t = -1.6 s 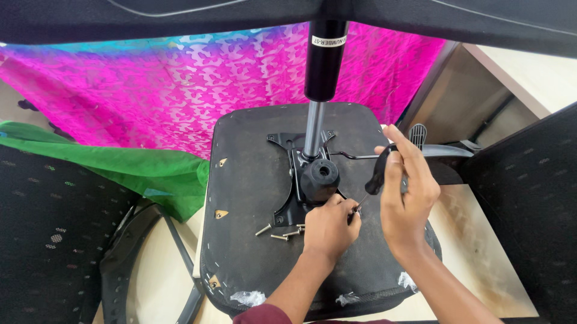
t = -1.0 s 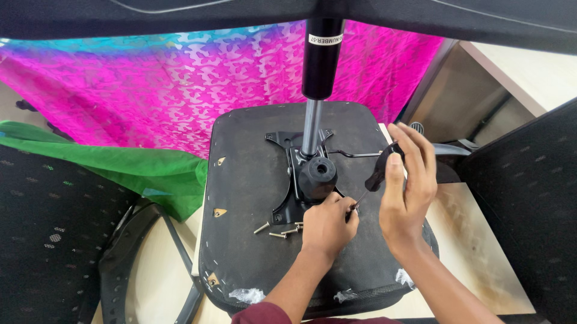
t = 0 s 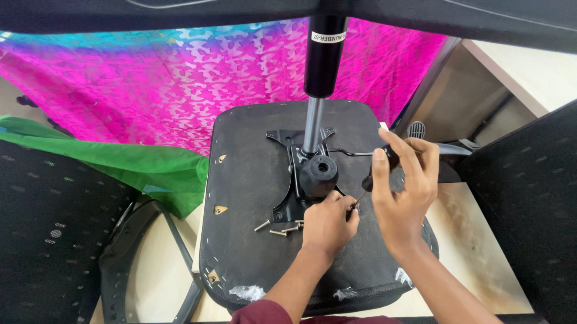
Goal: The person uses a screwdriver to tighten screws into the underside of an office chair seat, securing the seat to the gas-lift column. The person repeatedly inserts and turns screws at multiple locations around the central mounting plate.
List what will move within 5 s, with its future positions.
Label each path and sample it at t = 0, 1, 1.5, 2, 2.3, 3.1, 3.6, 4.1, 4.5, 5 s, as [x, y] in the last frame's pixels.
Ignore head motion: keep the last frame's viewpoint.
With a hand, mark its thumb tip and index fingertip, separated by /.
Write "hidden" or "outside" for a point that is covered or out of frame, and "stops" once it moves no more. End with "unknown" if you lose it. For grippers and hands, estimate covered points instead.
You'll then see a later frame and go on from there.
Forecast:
left hand: [355, 210]/[353, 205] [354, 210]/[353, 204] [354, 209]/[353, 205] [354, 210]/[352, 204] [373, 204]/[358, 179] [384, 186]/[375, 160] [382, 195]/[366, 160] [381, 198]/[368, 165] [378, 186]/[372, 162] [371, 185]/[368, 168]
right hand: [379, 153]/[387, 133] [373, 150]/[378, 137] [379, 156]/[378, 133] [379, 157]/[379, 137] [388, 164]/[383, 136] [384, 164]/[377, 146] [390, 164]/[386, 139] [379, 154]/[380, 137] [392, 156]/[386, 138] [386, 156]/[385, 138]

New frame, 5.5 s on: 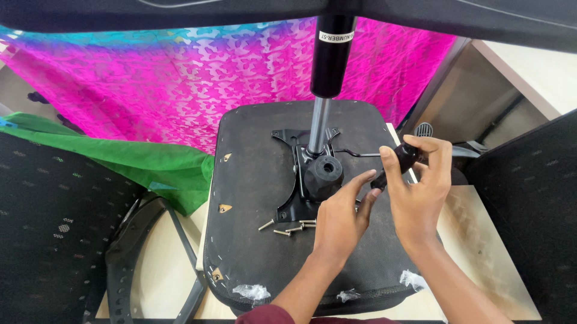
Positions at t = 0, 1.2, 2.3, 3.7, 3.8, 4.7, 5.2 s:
black-handled screwdriver: [382, 178] [380, 179] [377, 181] [309, 168] [307, 169] [307, 174] [303, 174]
silver screw: [266, 225] [266, 225] hidden [282, 209] [282, 209] [286, 212] [285, 212]
left hand: [377, 194]/[371, 173] [386, 194]/[371, 172] [278, 208]/[273, 203] [281, 211]/[278, 204] [281, 211]/[278, 203] [288, 213]/[283, 204] [288, 215]/[281, 208]
right hand: [385, 151]/[406, 142] [386, 154]/[399, 142] [378, 151]/[405, 143] [313, 143]/[322, 119] [309, 146]/[318, 121] [308, 151]/[317, 126] [300, 155]/[308, 127]

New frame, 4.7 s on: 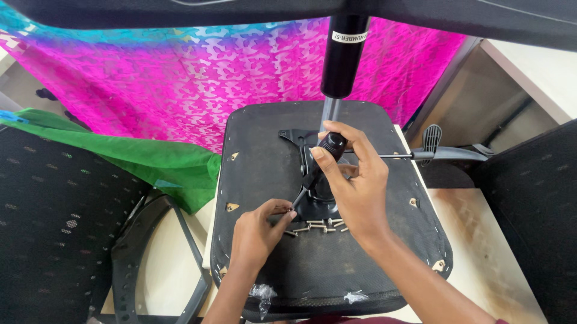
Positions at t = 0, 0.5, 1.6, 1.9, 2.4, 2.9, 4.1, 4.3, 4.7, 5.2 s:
black-handled screwdriver: [315, 174] [311, 174] [299, 177] [295, 176] [300, 174] [293, 170] [292, 175] stops
left hand: [293, 213]/[288, 204] [293, 215]/[286, 208] [293, 215]/[289, 207] [299, 207]/[277, 185] [306, 188]/[291, 164] [301, 182]/[281, 165] [301, 185]/[279, 154] [301, 183]/[287, 162] [298, 183]/[286, 164] [305, 186]/[283, 157]
right hand: [315, 151]/[325, 125] [308, 154]/[317, 126] [288, 160]/[287, 140] [288, 158]/[283, 137] [293, 159]/[292, 133] [300, 155]/[287, 128] [291, 157]/[284, 133] [283, 164]/[281, 136] [294, 157]/[282, 132] [293, 157]/[284, 127]

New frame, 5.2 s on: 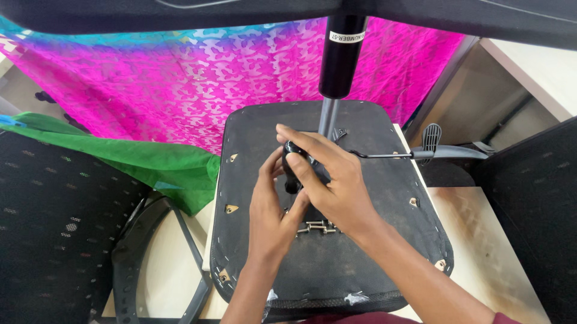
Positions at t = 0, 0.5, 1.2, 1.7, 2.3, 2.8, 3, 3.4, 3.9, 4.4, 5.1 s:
left hand: [305, 188]/[282, 158] [299, 184]/[285, 169] [300, 187]/[287, 170] [299, 189]/[280, 160] [294, 184]/[288, 167] [300, 189]/[282, 169] [297, 188]/[284, 166] [297, 188]/[281, 166] [298, 190]/[281, 172] [290, 184]/[283, 172] [297, 186]/[285, 173]
right hand: [292, 158]/[283, 129] [279, 173]/[279, 140] [280, 169]/[278, 136] [287, 160]/[277, 129] [294, 159]/[283, 133] [278, 167]/[274, 142] [288, 162]/[279, 135] [286, 161]/[277, 136] [276, 170]/[275, 143] [292, 161]/[281, 136] [290, 161]/[279, 136]

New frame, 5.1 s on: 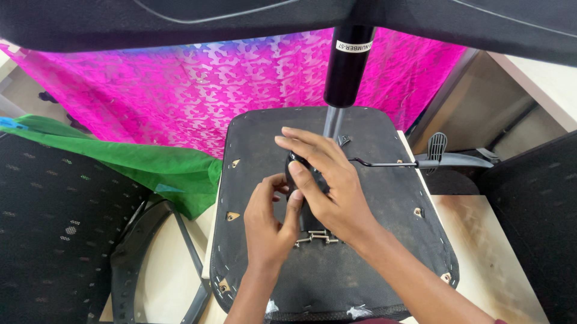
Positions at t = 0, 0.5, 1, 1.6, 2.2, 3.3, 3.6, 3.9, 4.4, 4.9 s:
right hand: [293, 167]/[283, 142] [284, 171]/[275, 145] [275, 179]/[273, 157] [287, 172]/[275, 148] [281, 179]/[271, 157] [281, 179]/[270, 156] [275, 185]/[273, 162] [276, 183]/[271, 159] [274, 186]/[272, 161] [288, 181]/[274, 161]

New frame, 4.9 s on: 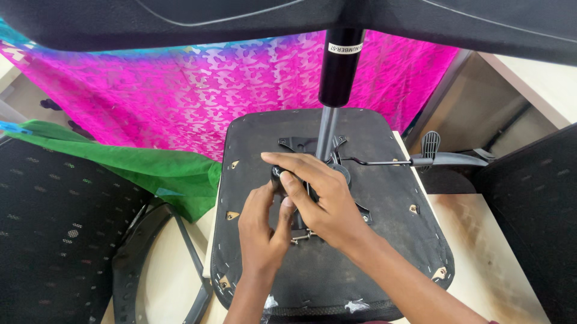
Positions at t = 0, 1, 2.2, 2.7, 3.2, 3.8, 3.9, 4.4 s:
right hand: [282, 179]/[270, 160] [270, 186]/[268, 166] [276, 179]/[265, 159] [282, 177]/[269, 156] [274, 181]/[266, 160] [277, 184]/[265, 158] [284, 180]/[270, 158] [271, 183]/[263, 159]

